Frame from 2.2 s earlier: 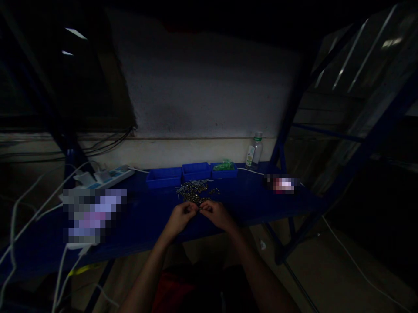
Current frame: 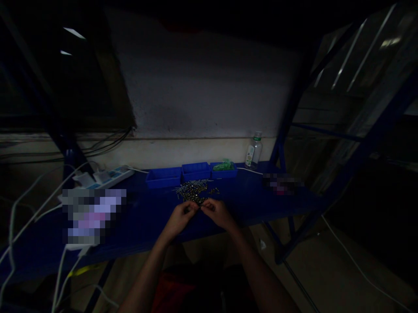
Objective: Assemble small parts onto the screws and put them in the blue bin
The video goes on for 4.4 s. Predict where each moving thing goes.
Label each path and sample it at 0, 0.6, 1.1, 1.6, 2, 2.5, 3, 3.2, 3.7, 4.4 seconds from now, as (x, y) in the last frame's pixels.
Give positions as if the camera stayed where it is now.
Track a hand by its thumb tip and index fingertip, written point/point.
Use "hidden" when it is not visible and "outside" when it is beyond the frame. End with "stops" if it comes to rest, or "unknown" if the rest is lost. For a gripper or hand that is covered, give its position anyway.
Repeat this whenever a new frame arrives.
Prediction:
small metal screw: hidden hidden hidden hidden (185, 198) (199, 207) stops

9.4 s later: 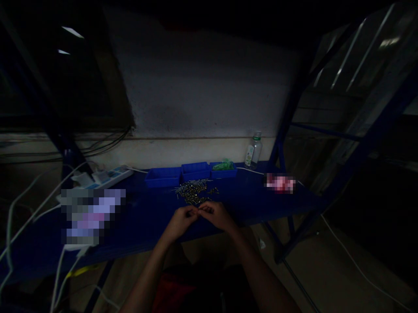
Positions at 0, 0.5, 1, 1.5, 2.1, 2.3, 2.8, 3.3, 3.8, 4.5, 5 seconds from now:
small metal screw: hidden hidden hidden hidden hidden hidden hidden hidden (189, 200) (199, 206) (199, 208)
left hand: (200, 214)/(200, 216) (197, 213)/(199, 214) (197, 215)/(200, 215) (200, 212)/(200, 215) (200, 211)/(202, 214) (199, 212)/(201, 214) (193, 205)/(194, 205) (167, 176)/(163, 176) (189, 205)/(192, 202) (196, 209)/(199, 208) (197, 210)/(198, 210)

